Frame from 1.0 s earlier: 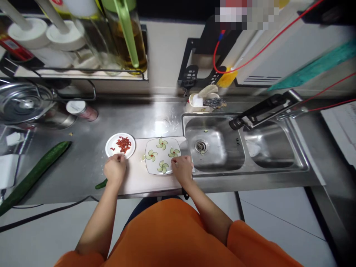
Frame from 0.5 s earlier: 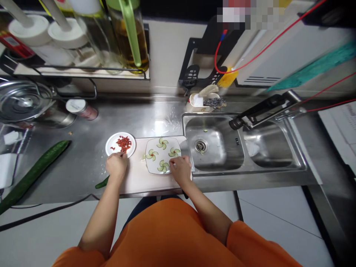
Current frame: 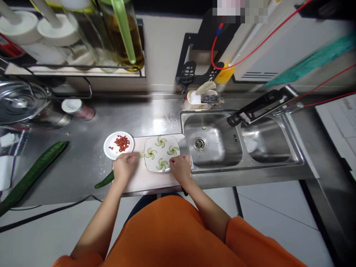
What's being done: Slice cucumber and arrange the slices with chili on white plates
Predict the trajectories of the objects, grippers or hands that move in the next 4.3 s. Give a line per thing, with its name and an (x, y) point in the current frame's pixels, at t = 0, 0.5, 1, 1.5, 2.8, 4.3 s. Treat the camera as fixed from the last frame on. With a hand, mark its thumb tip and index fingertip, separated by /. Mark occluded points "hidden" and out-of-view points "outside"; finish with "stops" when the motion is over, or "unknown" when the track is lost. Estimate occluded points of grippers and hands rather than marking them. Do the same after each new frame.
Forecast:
left hand: (134, 156)/(135, 155) (160, 165)/(161, 168) (160, 165)/(161, 168) (160, 165)/(161, 167) (148, 169)/(145, 165) (145, 168)/(142, 161)
right hand: (171, 160)/(170, 162) (165, 166)/(164, 166) (165, 167)/(163, 166) (164, 166)/(163, 166) (183, 165)/(179, 161) (177, 163)/(176, 157)

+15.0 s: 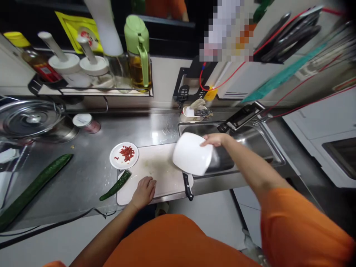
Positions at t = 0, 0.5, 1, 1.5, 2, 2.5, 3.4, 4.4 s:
empty white square plate: (192, 154) (158, 132) stops
short cut cucumber: (117, 186) (117, 186) (117, 186) (117, 186) (118, 186) (156, 175) (156, 171) (156, 169)
black-handled kitchen knife: (185, 177) (185, 177) (185, 177) (185, 177) (183, 166) (186, 164) (171, 165) (170, 173)
left hand: (153, 187)/(156, 182) (153, 187)/(156, 182) (153, 188)/(156, 182) (151, 187)/(154, 182) (130, 178)/(127, 171) (160, 171)/(161, 166) stops
right hand: (200, 147)/(196, 144) (166, 133)/(165, 131) (165, 135)/(167, 133) (169, 135)/(175, 134) (182, 174)/(183, 168) (189, 176)/(186, 166) (180, 174)/(174, 171) (184, 186)/(176, 182)

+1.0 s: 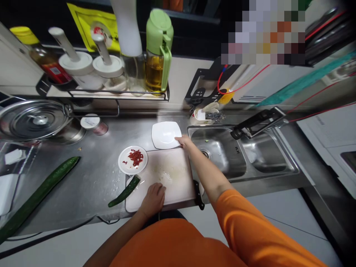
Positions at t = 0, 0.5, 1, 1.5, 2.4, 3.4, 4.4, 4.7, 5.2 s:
short cut cucumber: (126, 192) (126, 192) (127, 192) (166, 182) (165, 178) stops
black-handled kitchen knife: (195, 180) (195, 180) (194, 173) (197, 172) (181, 172) (181, 181) (182, 180) (182, 179) (179, 177)
left hand: (162, 195)/(165, 189) (161, 195)/(164, 189) (139, 185)/(136, 177) (171, 178)/(170, 173) stops
right hand: (174, 139)/(176, 137) (179, 140)/(184, 139) (192, 182)/(193, 175) (201, 185)/(197, 175) (191, 182)/(184, 178) (198, 197)/(188, 191) (196, 194)/(189, 195) (195, 193)/(188, 193) (191, 190)/(185, 190)

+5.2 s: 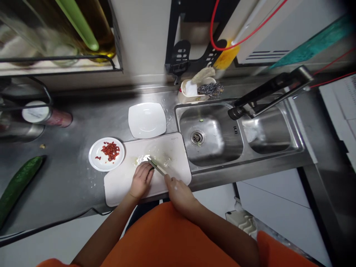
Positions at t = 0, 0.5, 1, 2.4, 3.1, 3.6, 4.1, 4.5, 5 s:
right hand: (173, 184)/(168, 182) (170, 178)/(164, 177) (177, 186)/(170, 182) (177, 189)/(170, 185) (170, 179)/(165, 178) (171, 179)/(164, 173) (178, 190)/(170, 185) stops

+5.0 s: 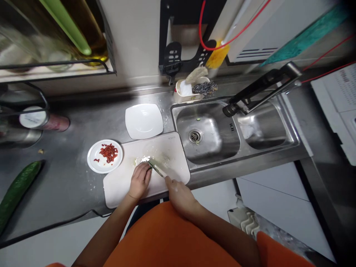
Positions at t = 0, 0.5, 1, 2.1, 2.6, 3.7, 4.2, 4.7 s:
black-handled kitchen knife: (161, 172) (159, 169) (157, 166) (186, 169) (188, 174) (171, 175) (164, 166) (161, 172)
round cucumber slice: hidden hidden hidden (170, 158) (165, 151) stops
left hand: (150, 171)/(152, 166) (150, 171)/(152, 166) (149, 171)/(152, 165) (171, 156)/(172, 153) (167, 152)/(167, 147) (151, 172)/(152, 166) stops
right hand: (175, 186)/(168, 184) (171, 181)/(165, 179) (168, 178)/(162, 175) (189, 173)/(182, 163) (196, 181)/(189, 171) (182, 182)/(177, 180) (177, 179)/(169, 173) (175, 185)/(168, 180)

